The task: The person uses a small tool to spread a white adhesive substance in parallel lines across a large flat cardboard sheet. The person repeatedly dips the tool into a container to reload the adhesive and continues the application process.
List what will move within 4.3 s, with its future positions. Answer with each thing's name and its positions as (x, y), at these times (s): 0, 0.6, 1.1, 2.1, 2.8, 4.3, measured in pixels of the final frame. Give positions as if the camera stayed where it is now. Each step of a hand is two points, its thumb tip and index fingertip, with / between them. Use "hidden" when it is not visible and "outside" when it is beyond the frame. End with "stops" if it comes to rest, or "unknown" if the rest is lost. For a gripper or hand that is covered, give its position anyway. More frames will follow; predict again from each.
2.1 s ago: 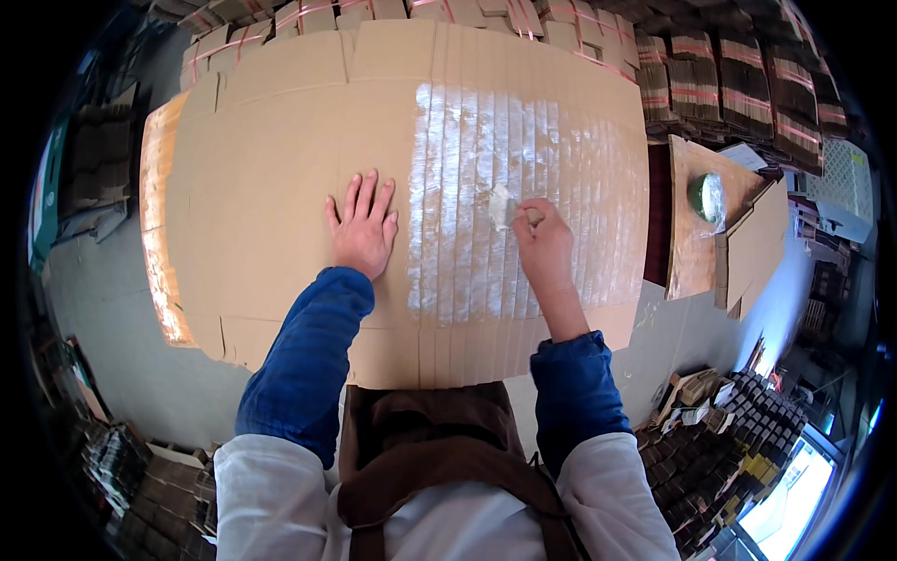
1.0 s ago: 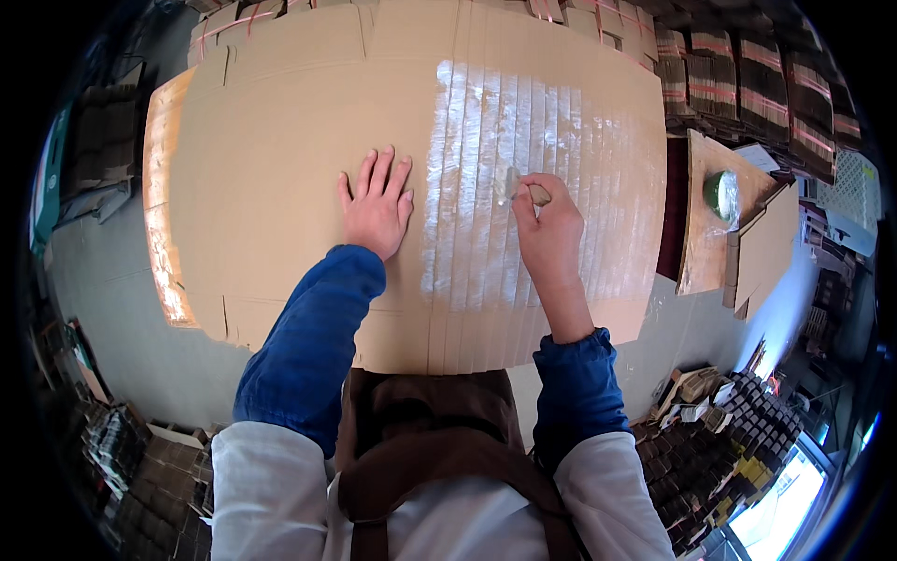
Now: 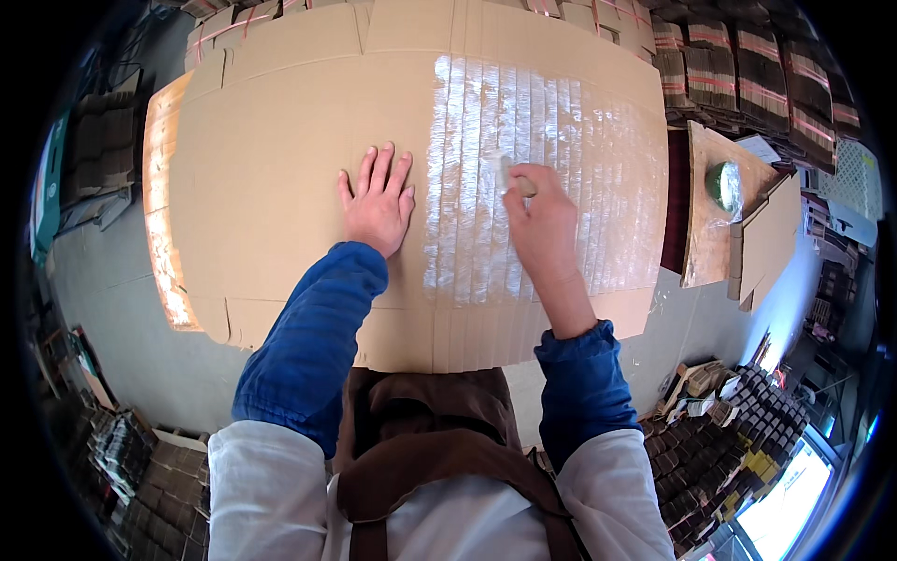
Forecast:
small glue brush with wooden handle: (513, 178) (460, 138) (508, 88) (608, 117) (669, 138) (679, 131)
left hand: (405, 189)/(404, 156) (407, 193)/(407, 159) (407, 193)/(406, 159) (398, 197)/(396, 163) (383, 200)/(380, 165) (373, 204)/(370, 169)
right hand: (511, 189)/(513, 178) (473, 175)/(465, 159) (506, 111)/(503, 97) (597, 134)/(595, 123) (660, 148)/(661, 138) (681, 128)/(679, 124)

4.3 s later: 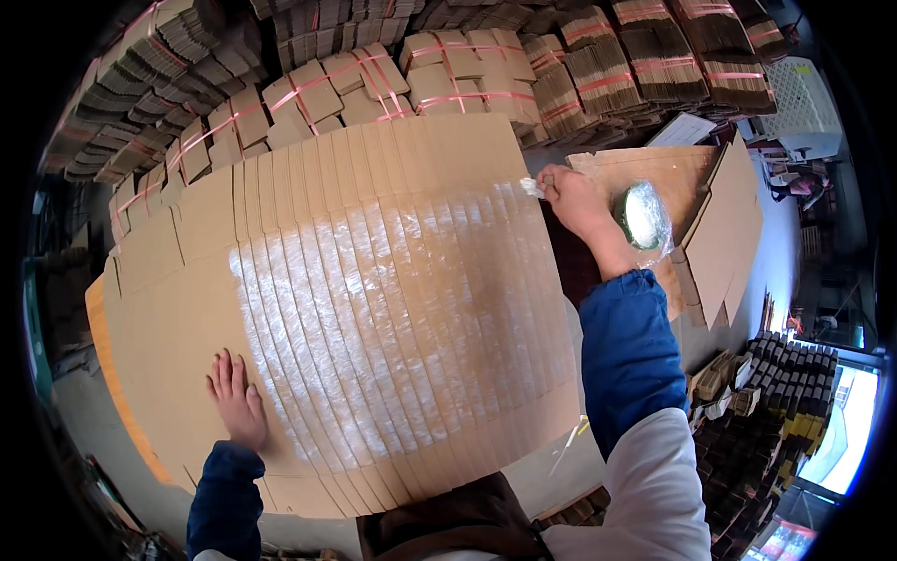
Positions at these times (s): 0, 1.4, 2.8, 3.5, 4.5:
small glue brush with wooden handle: (537, 188) (361, 203) (393, 230) (363, 333) (446, 270)
right hand: (537, 184)/(535, 179) (370, 197)/(374, 194) (382, 229)/(388, 225) (372, 352)/(370, 342) (452, 313)/(449, 297)

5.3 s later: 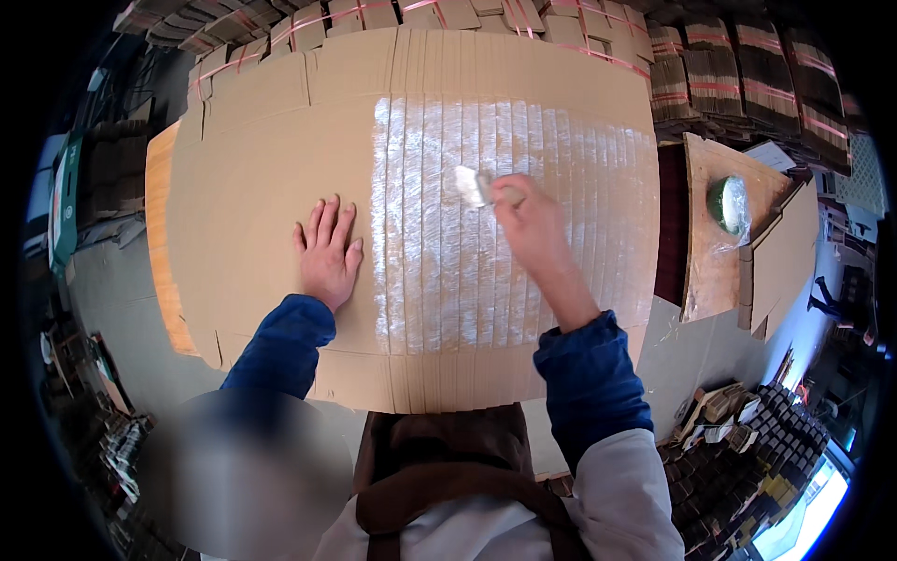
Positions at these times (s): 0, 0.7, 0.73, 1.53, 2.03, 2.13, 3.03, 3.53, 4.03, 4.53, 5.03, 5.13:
small glue brush with wooden handle: (484, 189) (421, 171) (443, 168) (397, 289) (489, 256) (472, 251) (392, 240) (392, 165) (400, 124) (505, 280) (513, 362) (493, 360)
right hand: (527, 188)/(529, 179) (449, 168)/(452, 157) (466, 167)/(468, 157) (404, 301)/(407, 289) (481, 268)/(486, 258) (475, 266)/(479, 253) (397, 248)/(404, 238) (396, 166)/(406, 160) (399, 124)/(407, 120) (511, 289)/(517, 280) (525, 371)/(532, 360) (503, 372)/(511, 360)

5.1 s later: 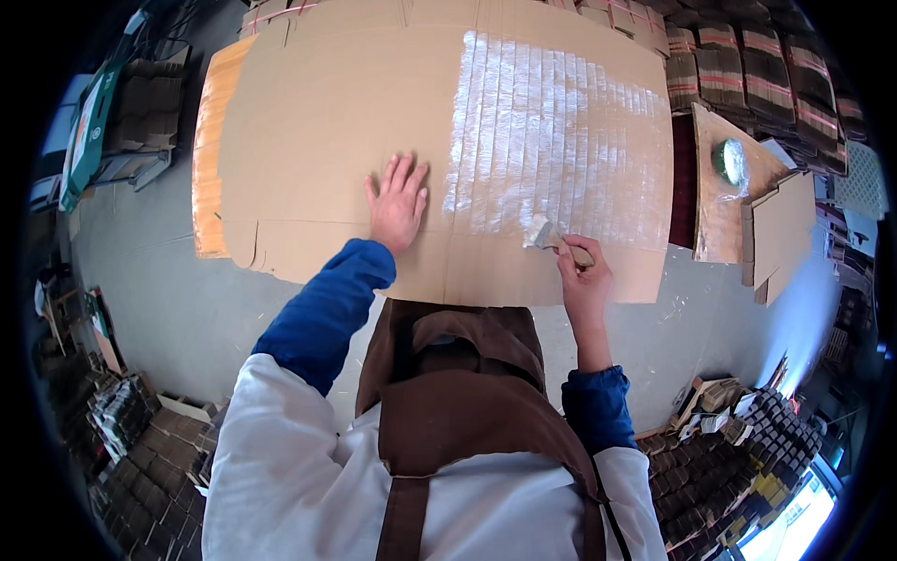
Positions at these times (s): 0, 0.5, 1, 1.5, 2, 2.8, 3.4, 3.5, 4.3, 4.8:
small glue brush with wooden handle: (552, 240) (498, 217) (496, 188) (478, 189) (470, 198) (595, 236) (560, 235) (534, 237) (634, 246) (639, 227)
left hand: (422, 187)/(423, 162) (431, 208)/(432, 181) stops
right hand: (561, 250)/(568, 241) (497, 220)/(503, 210) (498, 191)/(504, 185) (481, 191)/(487, 186) (468, 209)/(475, 204) (593, 270)/(587, 252) (563, 264)/(552, 252) (554, 264)/(542, 252) (621, 265)/(619, 257) (645, 251)/(645, 239)

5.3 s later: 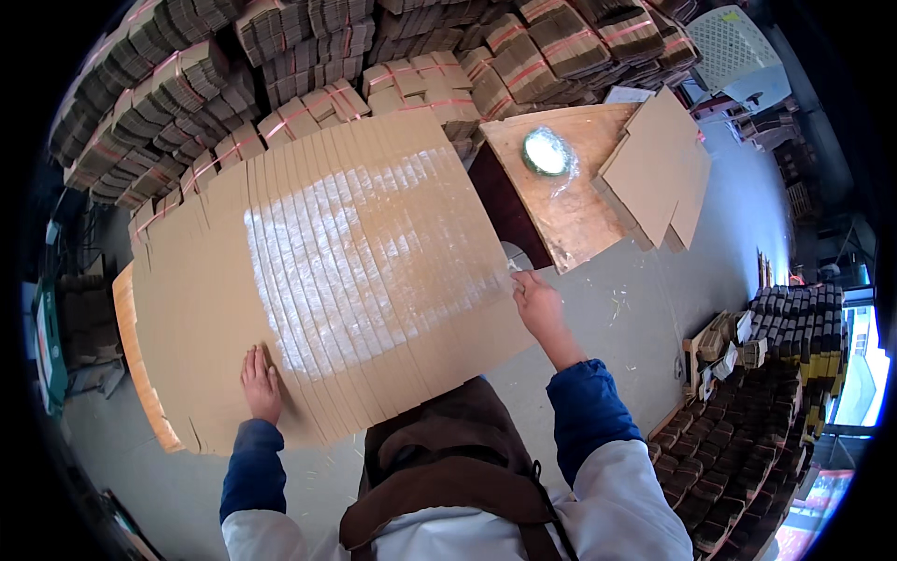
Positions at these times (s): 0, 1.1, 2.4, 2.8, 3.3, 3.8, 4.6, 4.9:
small glue brush with wooden handle: (513, 273) (457, 193) (559, 151) (557, 147) (449, 189) (415, 185) (404, 204) (442, 192)
left hand: (270, 371)/(260, 348) (260, 386)/(255, 359) (227, 328)/(220, 319) (227, 328)/(220, 317) (231, 327)/(223, 315) stops
right hand: (512, 292)/(511, 281) (461, 195)/(462, 190) (563, 148)/(563, 147) (574, 140)/(567, 138) (453, 191)/(452, 186) (423, 182)/(425, 179) (412, 202)/(414, 196) (439, 198)/(441, 193)

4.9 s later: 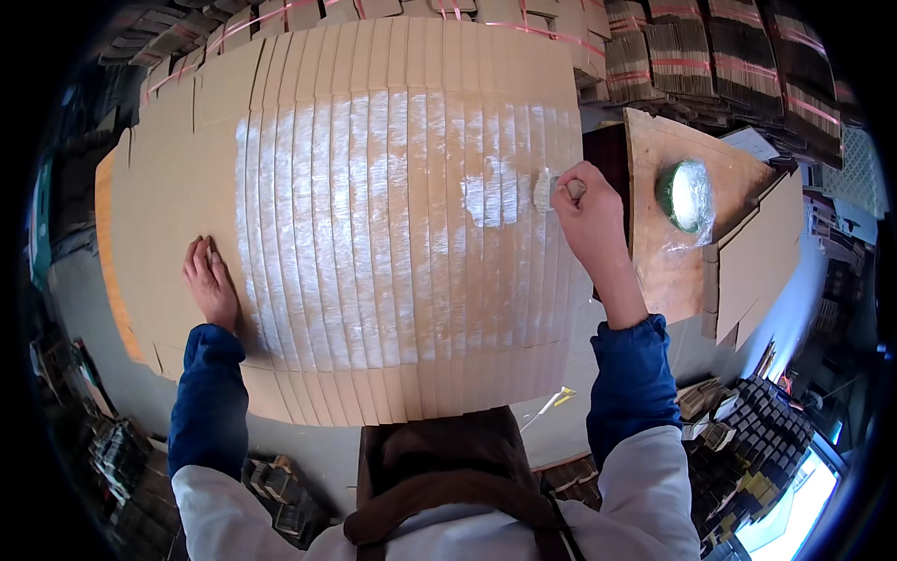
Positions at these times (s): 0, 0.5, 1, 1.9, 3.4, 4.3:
small glue brush with wooden handle: (555, 191) (554, 192) (570, 163) (509, 218) (507, 266) (448, 189)
right hand: (547, 197)/(553, 191) (544, 233)/(538, 218) (565, 194)/(561, 180) (505, 263)/(501, 247) (491, 290)/(498, 276) (458, 191)/(463, 182)

